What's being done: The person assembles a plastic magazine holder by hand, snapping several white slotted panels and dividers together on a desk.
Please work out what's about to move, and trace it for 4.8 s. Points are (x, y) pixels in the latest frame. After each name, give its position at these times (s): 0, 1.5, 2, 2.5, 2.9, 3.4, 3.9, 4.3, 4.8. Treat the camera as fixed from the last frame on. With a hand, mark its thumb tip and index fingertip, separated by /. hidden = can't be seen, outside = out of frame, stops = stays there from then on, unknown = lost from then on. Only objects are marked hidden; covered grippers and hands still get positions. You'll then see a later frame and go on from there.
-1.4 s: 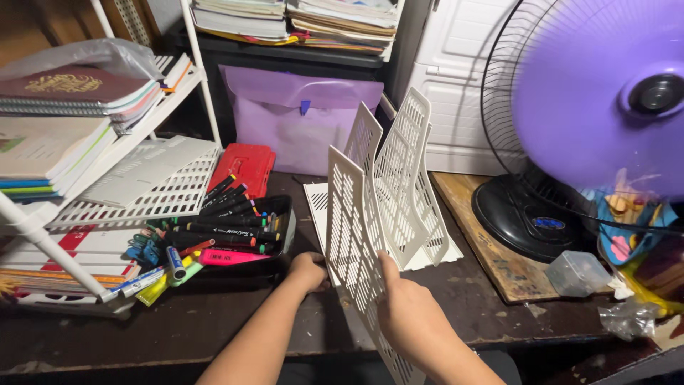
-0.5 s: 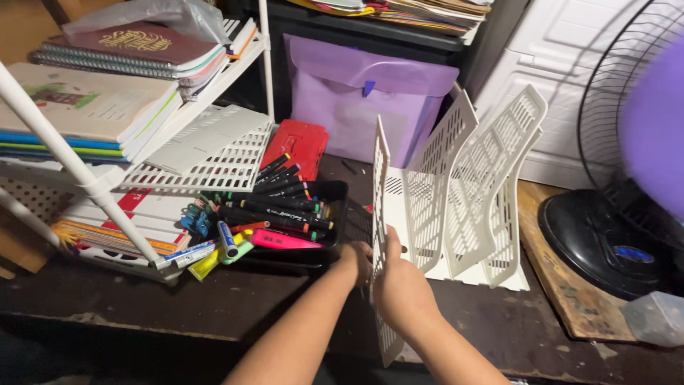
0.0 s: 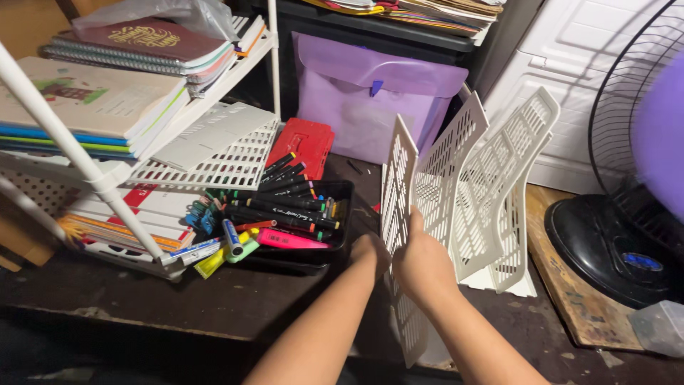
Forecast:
white slotted divider panel: (401, 230) (430, 232) (451, 253) (445, 257) (445, 250) (422, 252) (422, 263) (441, 260) (435, 254)
white magazine holder base with dividers: (470, 219) (485, 205) (476, 192) (459, 185) (464, 191) (468, 206) (464, 213) (483, 213) (479, 212)
left hand: (378, 236)/(378, 241) (393, 255)/(393, 252) (379, 232)/(379, 229) (369, 241)/(369, 233) (371, 233)/(371, 230) (385, 278)/(383, 260) (375, 268)/(374, 257) (399, 266)/(406, 266) (405, 252)/(413, 256)
right hand: (404, 250)/(421, 208) (442, 272)/(460, 221) (490, 305)/(494, 256) (489, 298)/(489, 252) (479, 282)/(486, 244) (439, 265)/(455, 224) (450, 290)/(452, 235) (463, 279)/(471, 221) (467, 284)/(468, 222)

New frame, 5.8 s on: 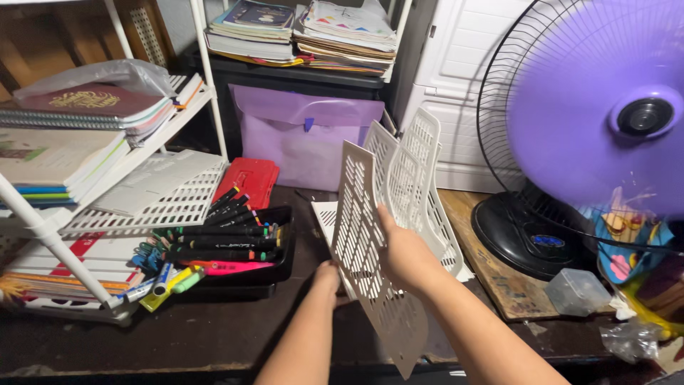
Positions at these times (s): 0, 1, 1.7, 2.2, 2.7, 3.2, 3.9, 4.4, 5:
white slotted divider panel: (366, 246) (373, 221) (398, 258) (382, 259) (346, 231) (353, 229) (341, 206) (336, 205) (336, 200)
white magazine holder base with dividers: (408, 209) (415, 197) (426, 215) (415, 217) (404, 214) (406, 215) (404, 213) (402, 218) (405, 220)
left hand: (339, 262)/(345, 262) (330, 258)/(339, 254) (338, 252)/(345, 245) (340, 257)/(349, 251) (335, 269)/(343, 256) (348, 274)/(350, 258) (342, 269)/(345, 253) (339, 265)/(344, 255) (340, 268)/(343, 258)
right hand: (389, 251)/(383, 202) (398, 227)/(396, 168) (427, 301)/(440, 233) (416, 304)/(418, 241) (363, 260)/(371, 208) (362, 261)/(375, 209) (351, 215)/(356, 176) (346, 224)/(354, 183) (340, 212)/(353, 175)

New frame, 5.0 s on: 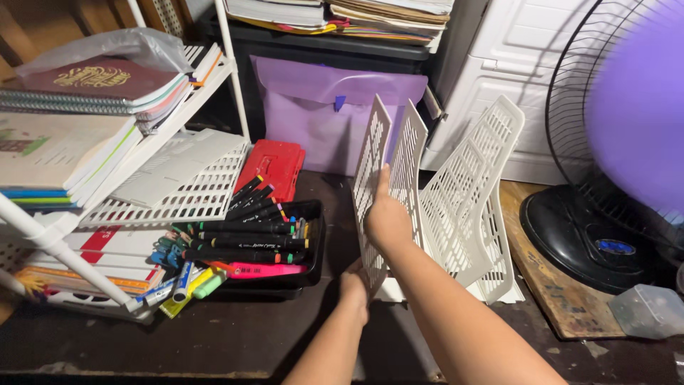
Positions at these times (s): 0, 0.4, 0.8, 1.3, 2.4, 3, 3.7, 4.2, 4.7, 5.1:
white slotted divider panel: (370, 192) (362, 187) (358, 178) (381, 181) (360, 173) stops
white magazine holder base with dividers: (449, 219) (432, 224) (425, 217) (440, 220) (439, 214) stops
white ribbed narrow panel: (173, 165) (173, 165) (173, 165) (173, 165) (173, 165) (173, 165) (193, 153) (197, 153) (195, 153) (187, 149)
left hand: (371, 267)/(375, 256) (374, 240)/(347, 217) (349, 243)/(338, 202) (425, 245)/(430, 208) (210, 210)/(214, 198) (219, 184)/(198, 160) (197, 197)/(167, 187) (185, 194)/(148, 168) (183, 201)/(151, 184) (177, 194)/(170, 194)
right hand: (376, 210)/(393, 168) (524, 243)/(518, 226) (490, 261)/(481, 263) (455, 269)/(466, 249) (501, 239)/(505, 224) (395, 177)/(388, 161) (363, 240)/(356, 228) (367, 260)/(361, 248) (375, 259)/(368, 247) (399, 261)/(392, 249)

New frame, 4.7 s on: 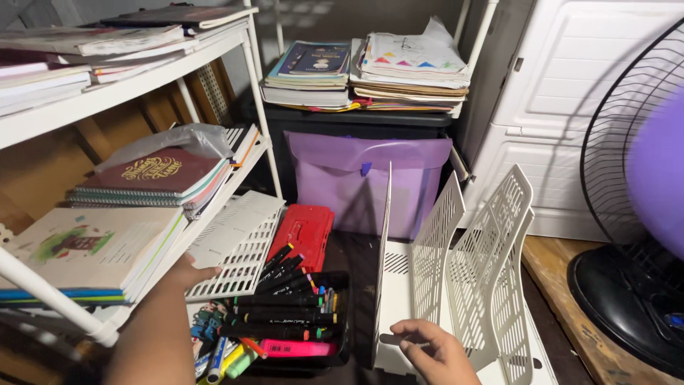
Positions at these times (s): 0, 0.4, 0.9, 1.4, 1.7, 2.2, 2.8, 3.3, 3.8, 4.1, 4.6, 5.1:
white slotted divider panel: (383, 257) (383, 257) (383, 257) (383, 257) (386, 253) (391, 248) (380, 249) (378, 259) (378, 257) (382, 241) (383, 231) (397, 238)
white magazine holder base with dividers: (465, 291) (465, 291) (465, 291) (465, 291) (465, 291) (474, 298) (462, 301) (463, 312) (453, 318) (451, 292) (453, 291) (469, 293)
white ribbed narrow panel: (230, 230) (223, 229) (285, 317) (272, 365) (389, 332) outside (585, 357) (594, 343) (529, 261) (509, 226) (426, 228) (435, 228)
left hand: (218, 274)/(190, 257) (212, 268)/(206, 268) (250, 305)/(239, 299) (247, 333)/(246, 306) (322, 358)/(318, 322) (398, 305)/(386, 274) (386, 336)/(377, 291) (363, 360)/(370, 311) (380, 325)/(373, 276) (373, 320)/(373, 280) (382, 305)/(378, 266) (399, 294)/(394, 266)
right hand: (403, 344)/(395, 328) (429, 347)/(421, 332) (381, 349)/(377, 327) (347, 351)/(346, 307) (401, 349)/(391, 318) (666, 329)/outside (589, 361)/(588, 344) (589, 322)/(592, 298) (525, 245)/(522, 236) (515, 224)/(512, 216) (480, 222)/(476, 215) (547, 313)/(541, 308)

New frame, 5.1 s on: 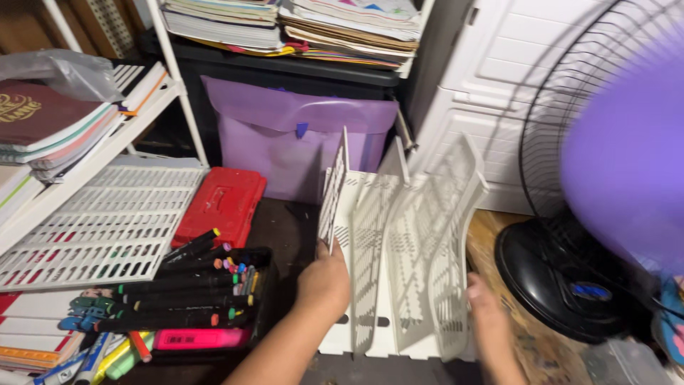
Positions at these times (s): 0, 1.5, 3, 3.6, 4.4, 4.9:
white slotted divider panel: (333, 209) (323, 244) stops
white magazine holder base with dividers: (404, 267) (391, 286) stops
white wide grid panel: (102, 225) (130, 222) (425, 320) (487, 345) (430, 296) (276, 288)
left hand: (333, 268)/(330, 237) (116, 294)/(119, 242) (321, 328)/(316, 327) outside/(478, 376) (386, 326)/(396, 307) (135, 293)/(154, 274)
right hand: (476, 285)/(472, 279) (353, 324)/(347, 304) (515, 337)/(516, 307) (538, 313)/(528, 286) (524, 343)/(529, 305) (413, 302)/(400, 265)

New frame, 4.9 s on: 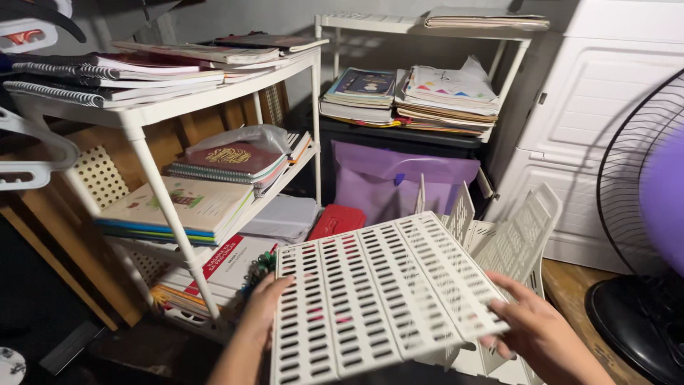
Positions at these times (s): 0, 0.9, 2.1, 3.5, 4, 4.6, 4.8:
white wide grid panel: (379, 294) (380, 244) (60, 223) outside (67, 254) (145, 178) (145, 178)
left hand: (288, 281)/(297, 273) (294, 298)/(307, 265) (61, 254)/(43, 270) outside (30, 251)/(31, 242) (86, 237)/(88, 232) (121, 280)/(95, 273)
right hand: (496, 303)/(482, 281) (493, 191)/(461, 189) (233, 303)/(237, 275) (211, 270)/(233, 258) (214, 273)/(235, 261) (197, 336)/(226, 281) (190, 347)/(226, 281)

